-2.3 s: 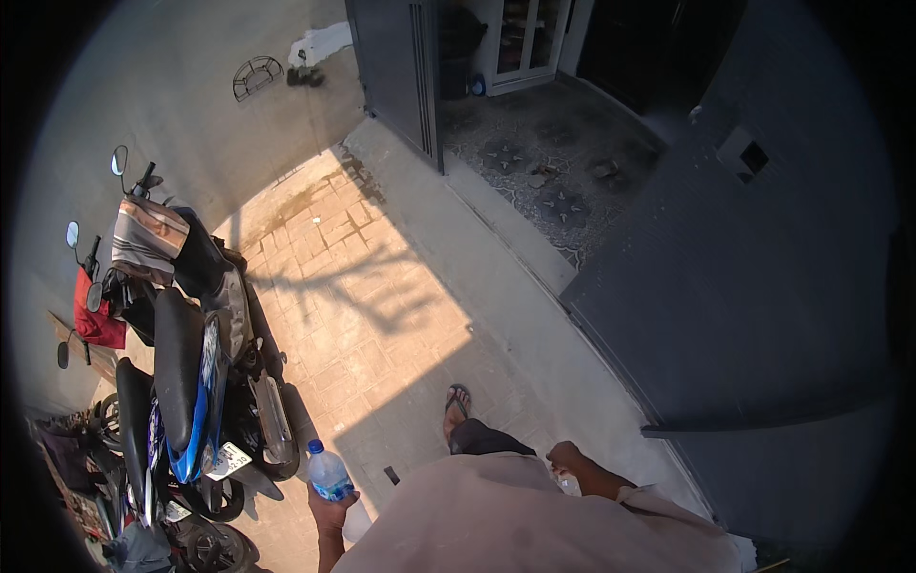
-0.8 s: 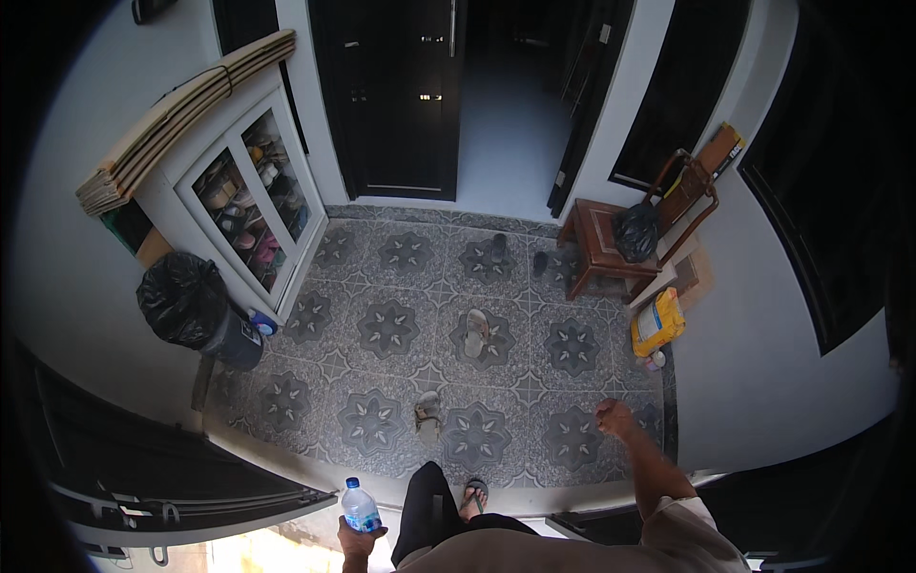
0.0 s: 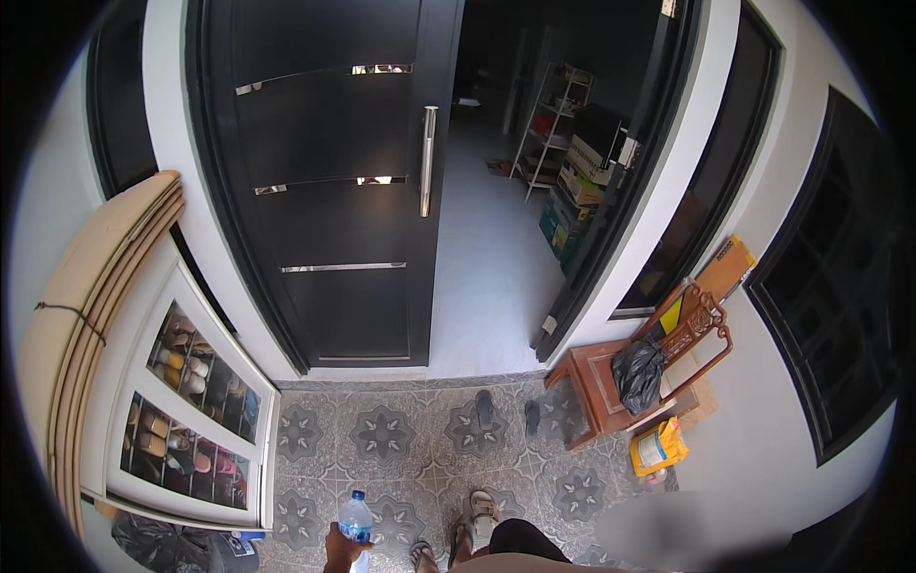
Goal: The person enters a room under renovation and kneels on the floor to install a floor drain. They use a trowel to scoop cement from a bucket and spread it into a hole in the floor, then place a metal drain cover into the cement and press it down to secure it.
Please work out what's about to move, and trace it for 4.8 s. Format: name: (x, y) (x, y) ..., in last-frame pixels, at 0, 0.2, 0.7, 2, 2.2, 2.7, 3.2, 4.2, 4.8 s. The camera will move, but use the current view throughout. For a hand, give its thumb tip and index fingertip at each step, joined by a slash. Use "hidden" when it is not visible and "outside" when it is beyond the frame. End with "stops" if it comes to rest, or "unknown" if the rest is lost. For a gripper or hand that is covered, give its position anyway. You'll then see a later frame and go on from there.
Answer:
clear plastic water bottle with blue cap: (355, 526) (366, 442) (399, 406) (431, 192) (420, 181) (397, 140) (417, 130) (434, 105) (440, 102)
left hand: (373, 547)/(341, 529) (380, 463)/(353, 441) (423, 406)/(392, 397) (447, 191)/(427, 196) (432, 180)/(414, 183) (405, 142)/(392, 140) (426, 130)/(415, 131) (439, 106)/(432, 105) (445, 102)/(438, 102)
right hand: (670, 542)/(667, 546) (676, 519)/(672, 526) (530, 274)/(530, 272) (484, 133)/(484, 136) (498, 143)/(499, 144) (503, 175)/(504, 173) (467, 112)/(467, 113) (481, 113)/(481, 113) (488, 117)/(488, 116)

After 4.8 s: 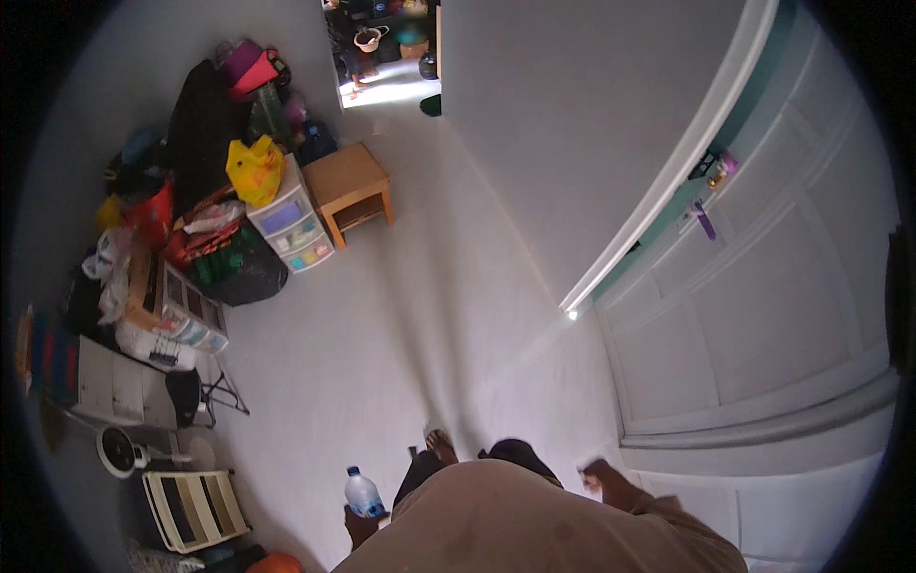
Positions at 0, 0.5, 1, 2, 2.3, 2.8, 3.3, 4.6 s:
clear plastic water bottle with blue cap: (364, 497) (333, 305) (376, 234) (370, 98) (393, 110) (370, 77) (354, 56) (338, 30)
left hand: (388, 506)/(357, 497) (353, 310)/(325, 303) (395, 224)/(369, 230) (376, 96)/(360, 99) (396, 107)/(380, 114) (383, 83)/(370, 91) (364, 53)/(350, 58) (336, 42)/(327, 47)
right hand: (578, 471)/(579, 477) (550, 326)/(547, 332) (508, 167)/(510, 168) (444, 81)/(444, 84) (425, 69)/(426, 71) (435, 68)/(436, 70) (365, 32)/(364, 34) (339, 28)/(339, 28)

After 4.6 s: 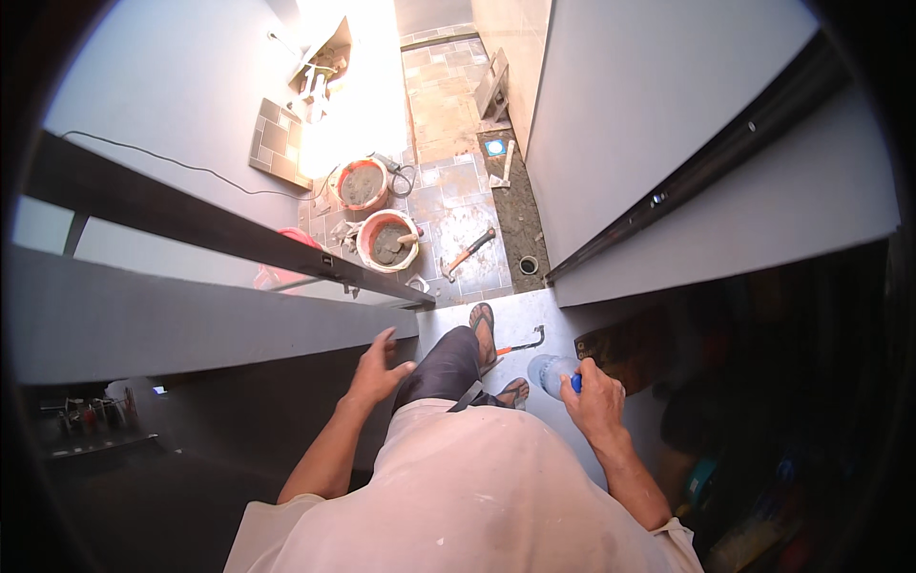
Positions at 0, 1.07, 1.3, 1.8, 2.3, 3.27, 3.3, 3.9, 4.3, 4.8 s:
clear plastic water bottle with blue cap: (552, 375) (527, 187) (523, 165) (479, 59) (446, 21) (353, 44) (352, 46) (321, 80) (283, 150) (292, 221)
left hand: (413, 370)/(390, 330) (422, 351)/(413, 362) (423, 270)/(415, 285) (401, 188)/(397, 202) (386, 112)/(385, 122) (424, 41)/(433, 59) (425, 39)/(435, 57) (427, 59)/(441, 75) (411, 58)/(427, 73) (367, 56)/(389, 62)
right hand: (566, 379)/(582, 377) (562, 221)/(570, 225) (523, 153)/(537, 150) (481, 42)/(492, 41) (439, 2)/outside (353, 39)/(347, 40) (352, 41)/(345, 42) (309, 84)/(303, 84) (276, 155)/(270, 158) (282, 228)/(277, 231)

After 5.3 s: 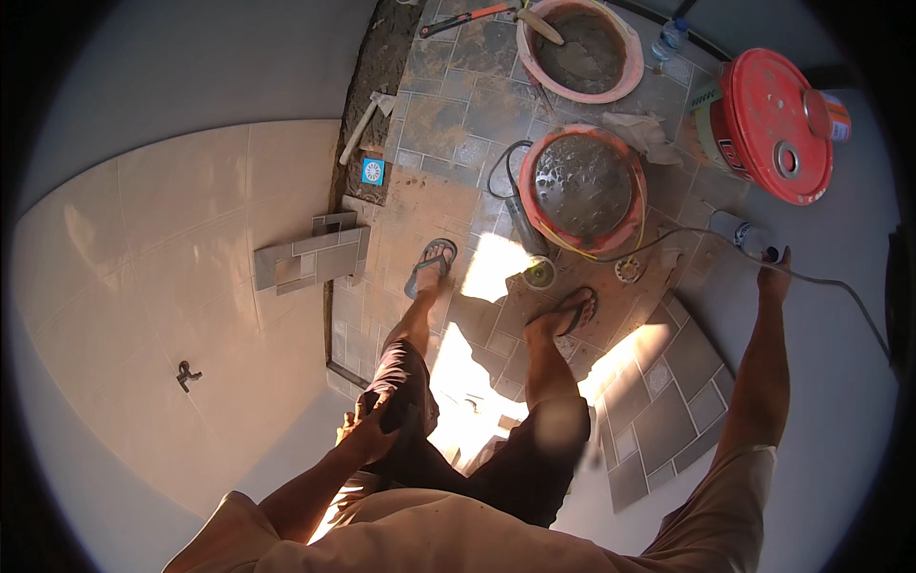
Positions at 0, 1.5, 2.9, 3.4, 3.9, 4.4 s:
left hand: (404, 432)/(388, 395) (284, 382)/(290, 376) (395, 194)/(394, 188) (400, 169)/(397, 156) (400, 156)/(402, 150) (402, 158)/(398, 153)
right hand: (768, 251)/(782, 245) (334, 441)/(345, 434) (489, 294)/(505, 298) (505, 285)/(537, 287) (493, 239)/(502, 243) (507, 244)/(518, 245)

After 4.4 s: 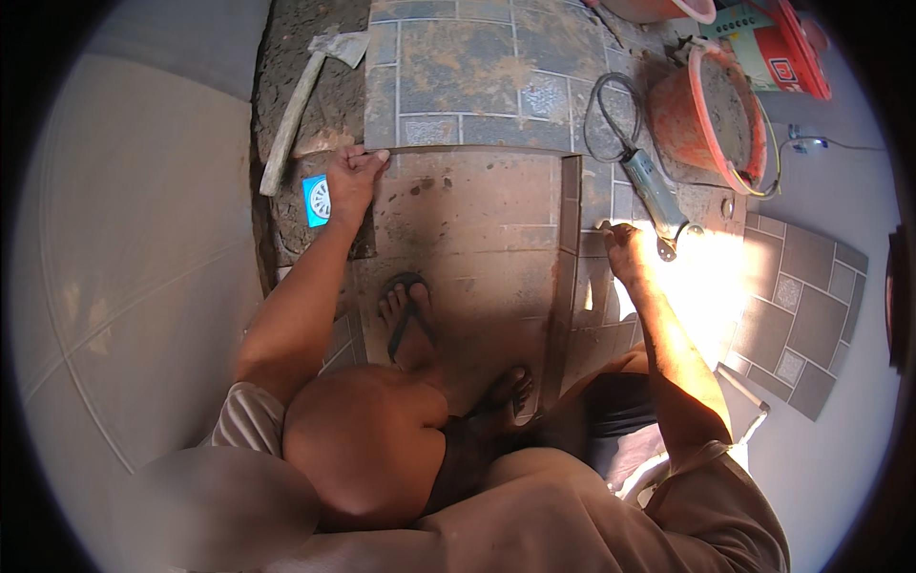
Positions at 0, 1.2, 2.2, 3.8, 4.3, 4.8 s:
left hand: (384, 153)/(368, 150) (372, 173)/(372, 146) (253, 196)/(275, 183) (317, 559)/(311, 548) (324, 569)/(323, 569) outside
right hand: (602, 237)/(611, 233) (638, 257)/(638, 252) (650, 248)/(657, 240) (621, 276)/(632, 256) (635, 260)/(646, 256) (622, 204)/(623, 204)

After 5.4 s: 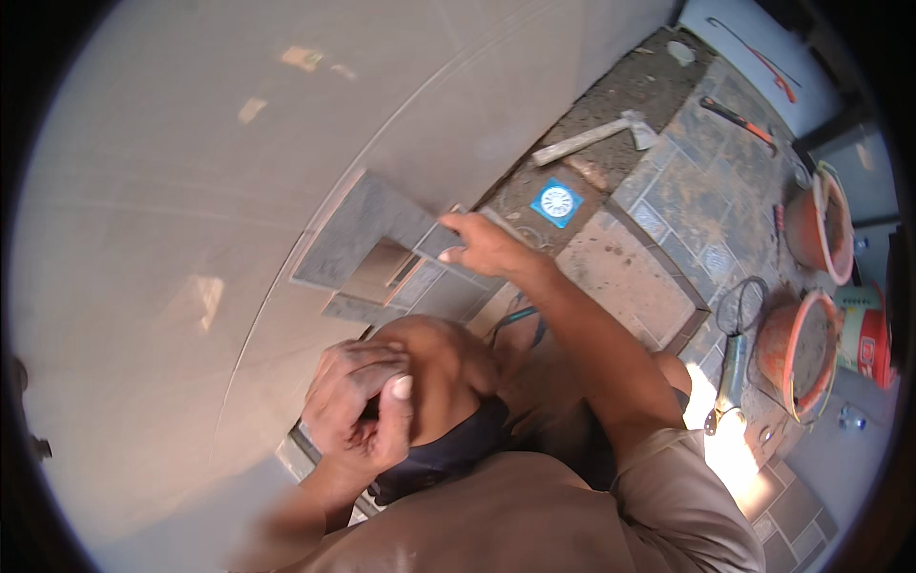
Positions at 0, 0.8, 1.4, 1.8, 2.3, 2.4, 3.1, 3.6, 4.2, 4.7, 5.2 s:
large grey patterned tile with square cutout: (396, 251) (573, 153) (693, 248) (679, 223) (700, 209) (703, 206) (723, 194) (715, 199) stops
left hand: (401, 372)/(401, 372) (450, 344)/(443, 344) (604, 220)/(608, 226) (610, 220)/(614, 214) (654, 215)/(645, 209) (658, 214)/(648, 207) (679, 201)/(665, 190) (578, 195)/(579, 209) (344, 247)/(356, 193) (394, 204)/(405, 186) (390, 214)/(403, 196)
right hand: (442, 255)/(437, 224) (654, 220)/(652, 207) (754, 264)/(749, 262) (730, 234)/(728, 232) (748, 236)/(753, 235) (745, 245)/(753, 244) (711, 376)/(713, 364) (695, 398)/(704, 390) (710, 378)/(714, 376) (505, 268)/(503, 273) (430, 239)/(434, 244)

